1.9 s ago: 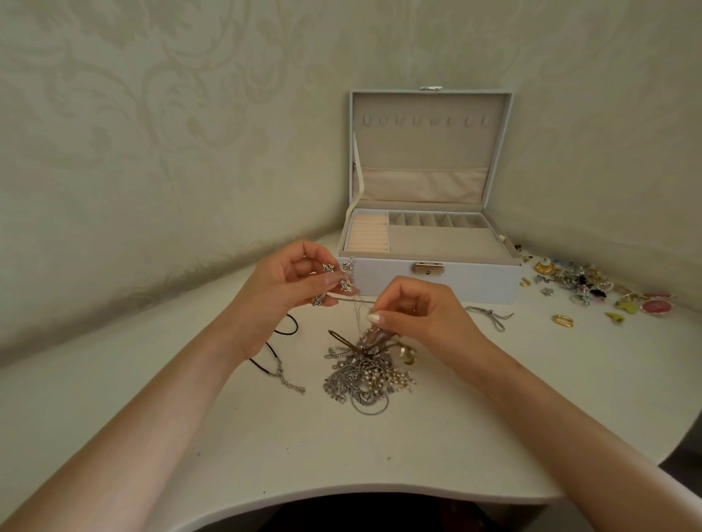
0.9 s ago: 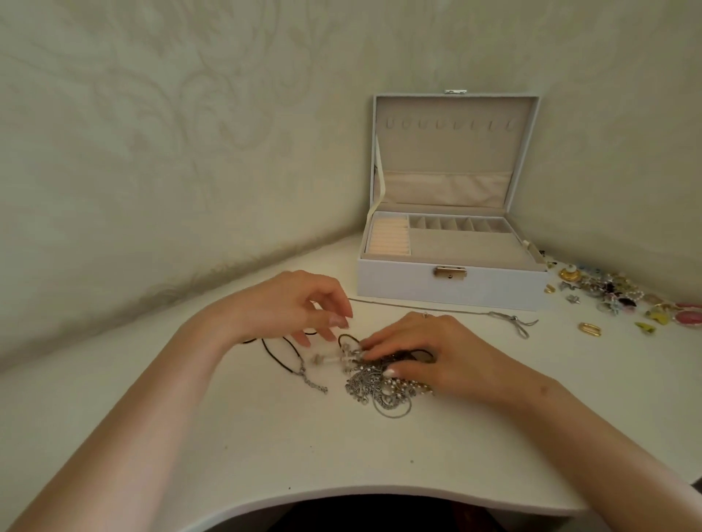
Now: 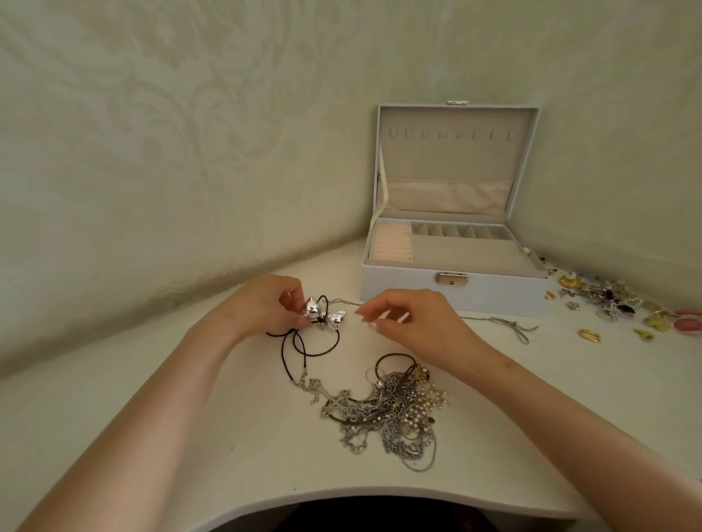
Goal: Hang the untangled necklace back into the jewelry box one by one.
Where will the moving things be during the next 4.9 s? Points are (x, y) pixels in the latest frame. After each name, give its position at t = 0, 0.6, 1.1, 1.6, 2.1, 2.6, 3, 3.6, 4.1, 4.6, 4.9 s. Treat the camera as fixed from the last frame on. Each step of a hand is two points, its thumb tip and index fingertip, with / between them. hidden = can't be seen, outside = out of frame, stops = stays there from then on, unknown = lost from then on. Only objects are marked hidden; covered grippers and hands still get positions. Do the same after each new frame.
black cord necklace with silver bow: (309, 336) (332, 324) (335, 328) (299, 313) (269, 326) (256, 332) (273, 317) (307, 325) (350, 260) (395, 330) (408, 332)
long thin silver chain: (477, 319) (477, 319) (477, 319) (355, 303) (350, 309) (370, 320) (402, 320) (422, 330) stops
left hand: (310, 324)/(299, 315) (340, 308)/(338, 295) (334, 270)/(330, 296) (318, 249)/(311, 262) (268, 243)/(241, 270) (254, 234)/(229, 246) (279, 224)/(263, 238) (347, 279)/(344, 274) (281, 260)/(268, 268) (290, 305)/(274, 317) (308, 308)/(296, 310)
right hand: (368, 321)/(354, 314) (343, 298)/(339, 286) (357, 303)/(354, 282) (374, 309)/(359, 297) (366, 308)/(352, 301) (388, 306)/(366, 285) (499, 349)/(489, 348) (330, 304)/(328, 282) (386, 250)/(377, 263) (494, 327)/(505, 333) (506, 327)/(514, 327)

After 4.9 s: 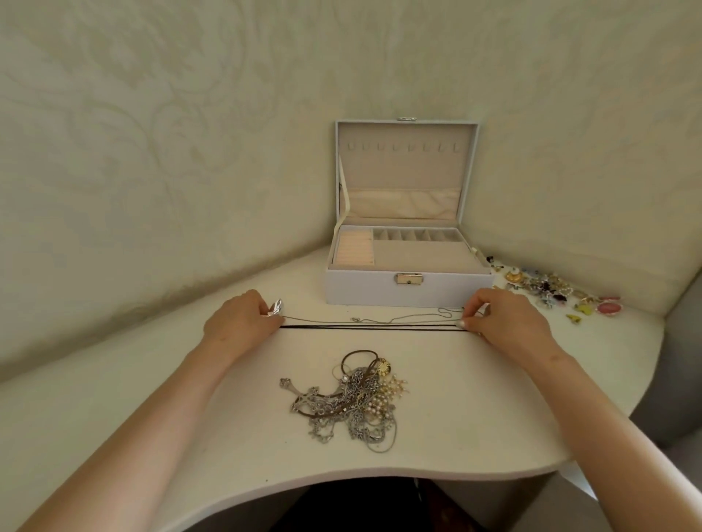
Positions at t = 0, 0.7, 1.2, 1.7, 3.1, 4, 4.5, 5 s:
black cord necklace with silver bow: (367, 328) (386, 329) (362, 339) stops
long thin silver chain: (382, 321) (391, 320) (380, 314) (360, 324) stops
short silver link chain: hidden hidden hidden hidden (325, 384) (328, 333) (339, 305) (348, 339)
left hand: (277, 314)/(265, 317) (352, 331)/(370, 315) (342, 314)/(338, 308) (339, 376)/(342, 358) (320, 391)/(320, 370) (333, 345)/(336, 349) (308, 307)/(311, 315) (301, 278)/(309, 284)
right hand: (459, 320)/(465, 319) (483, 316)/(455, 310) (456, 311)/(437, 302) (371, 365)/(372, 358) (327, 411)/(324, 401) (329, 299)/(337, 300) (365, 248)/(376, 253) (410, 283)/(403, 277)

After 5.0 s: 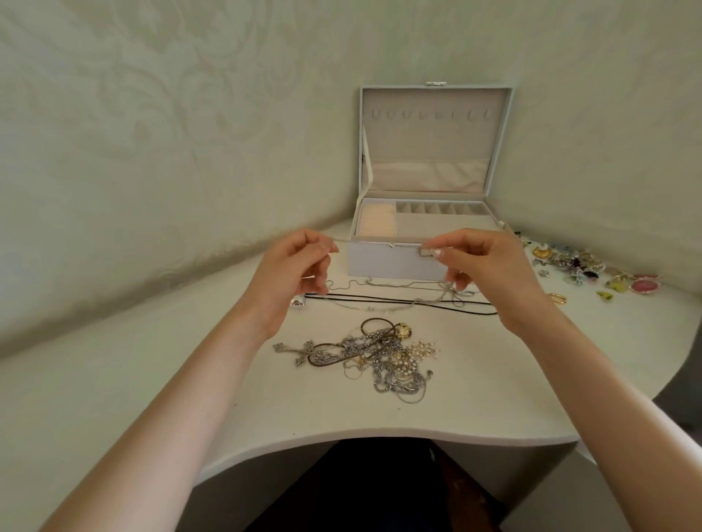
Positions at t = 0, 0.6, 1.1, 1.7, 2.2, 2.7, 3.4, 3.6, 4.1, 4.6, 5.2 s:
tangled bunch of necklaces: (381, 355) (381, 355) (381, 355) (380, 360) (385, 375) (378, 386) (381, 377) stops
short silver link chain: (371, 307) (390, 316) (386, 310) stops
silver necklace with pink pendant: hidden hidden hidden hidden hidden (333, 374) (345, 363) (342, 346) (347, 309) (333, 309) (349, 251)
silver cross pendant necklace: (299, 352) (299, 352) (299, 352) (299, 358) (292, 369) (283, 376) (269, 363) (275, 367) (281, 366) (288, 363) (288, 363)
left hand: (325, 247)/(333, 252) (328, 298)/(331, 297) (320, 289)/(322, 289) (337, 375)/(326, 368) (292, 347)/(299, 348) (288, 394)/(287, 368) (274, 347)/(278, 349) (287, 353)/(288, 352) (356, 338)/(348, 334) (329, 316)/(333, 326) (348, 336)/(350, 343)
right hand: (435, 254)/(428, 247) (461, 310)/(456, 304) (451, 310)/(445, 305) (377, 357)/(358, 338) (372, 345)/(362, 340) (339, 371)/(328, 361) (345, 358)/(345, 355) (347, 345)/(351, 341) (353, 300)/(361, 296) (348, 321)/(332, 308) (351, 253)/(353, 264)

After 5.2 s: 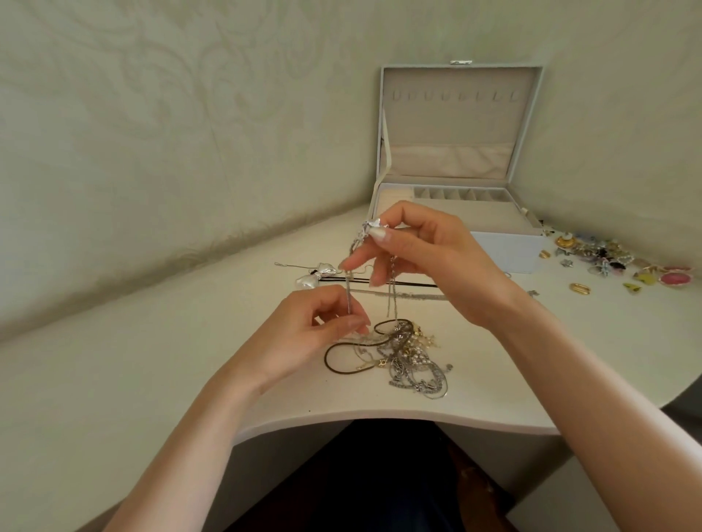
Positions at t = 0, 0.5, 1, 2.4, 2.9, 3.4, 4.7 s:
tangled bunch of necklaces: (397, 353) (381, 345) stops
silver necklace with pink pendant: (369, 233) (384, 203) (394, 267) (411, 243) (382, 264) (342, 307) (347, 311)
left hand: (364, 319)/(366, 326) (364, 315)/(369, 322) (318, 265)/(321, 277) (335, 310)/(338, 309) (344, 325)/(348, 329) (344, 304)/(328, 292) (349, 314)/(346, 310)
right hand: (371, 234)/(373, 246) (390, 199)/(391, 206) (406, 258)/(412, 267) (432, 231)/(431, 244) (414, 265)/(385, 271) (340, 322)/(347, 310) (353, 308)/(345, 306)

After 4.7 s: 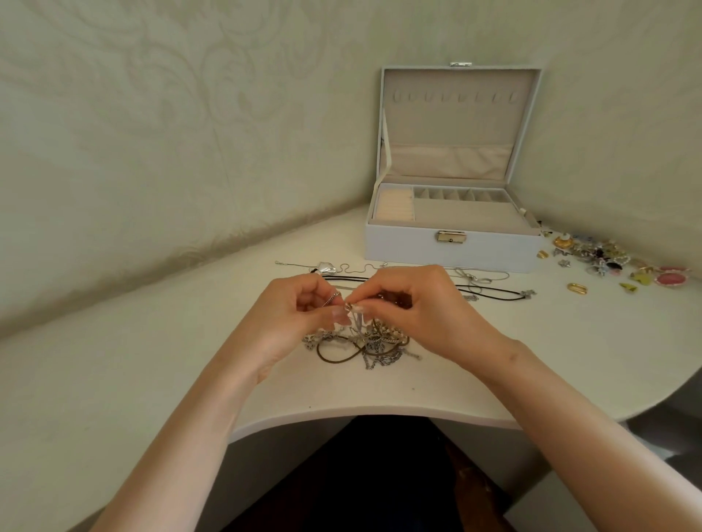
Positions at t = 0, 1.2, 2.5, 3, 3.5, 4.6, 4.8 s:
silver necklace with pink pendant: (348, 308) (303, 246) (366, 273) (365, 272) (343, 302) stops
left hand: (349, 312)/(346, 307) (258, 229)/(281, 255) (368, 291)/(368, 290) (372, 288)/(375, 290) (357, 273)/(360, 280) (354, 267)/(358, 279) (355, 267)/(358, 284)
right hand: (354, 305)/(345, 303) (384, 267)/(372, 255) (380, 262)/(350, 231) (377, 257)/(358, 225) (363, 284)/(355, 257) (360, 276)/(358, 270) (359, 280)/(359, 273)

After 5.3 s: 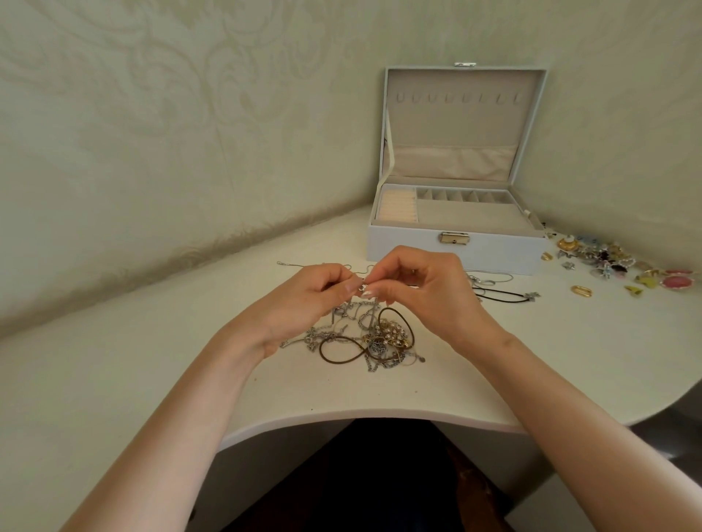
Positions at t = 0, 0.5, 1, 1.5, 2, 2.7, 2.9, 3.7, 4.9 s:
silver necklace with pink pendant: (353, 307) (352, 304) (347, 296) (349, 295) (350, 294) (348, 303) (355, 304) (379, 250) (406, 308)
left hand: (362, 281)/(362, 300) (343, 277)/(365, 264) (344, 276)/(360, 223) (352, 281)/(364, 226) (352, 280)/(367, 224) (357, 272)/(364, 230) (370, 289)/(367, 280) (311, 227)/(314, 236) (386, 316)/(374, 308)
right hand: (362, 290)/(367, 284) (367, 281)/(375, 277) (359, 296)/(365, 294) (358, 295)/(364, 295) (354, 298)/(362, 297) (364, 291)/(368, 268) (370, 270)/(376, 259) (441, 254)/(431, 241) (434, 310)/(430, 306)

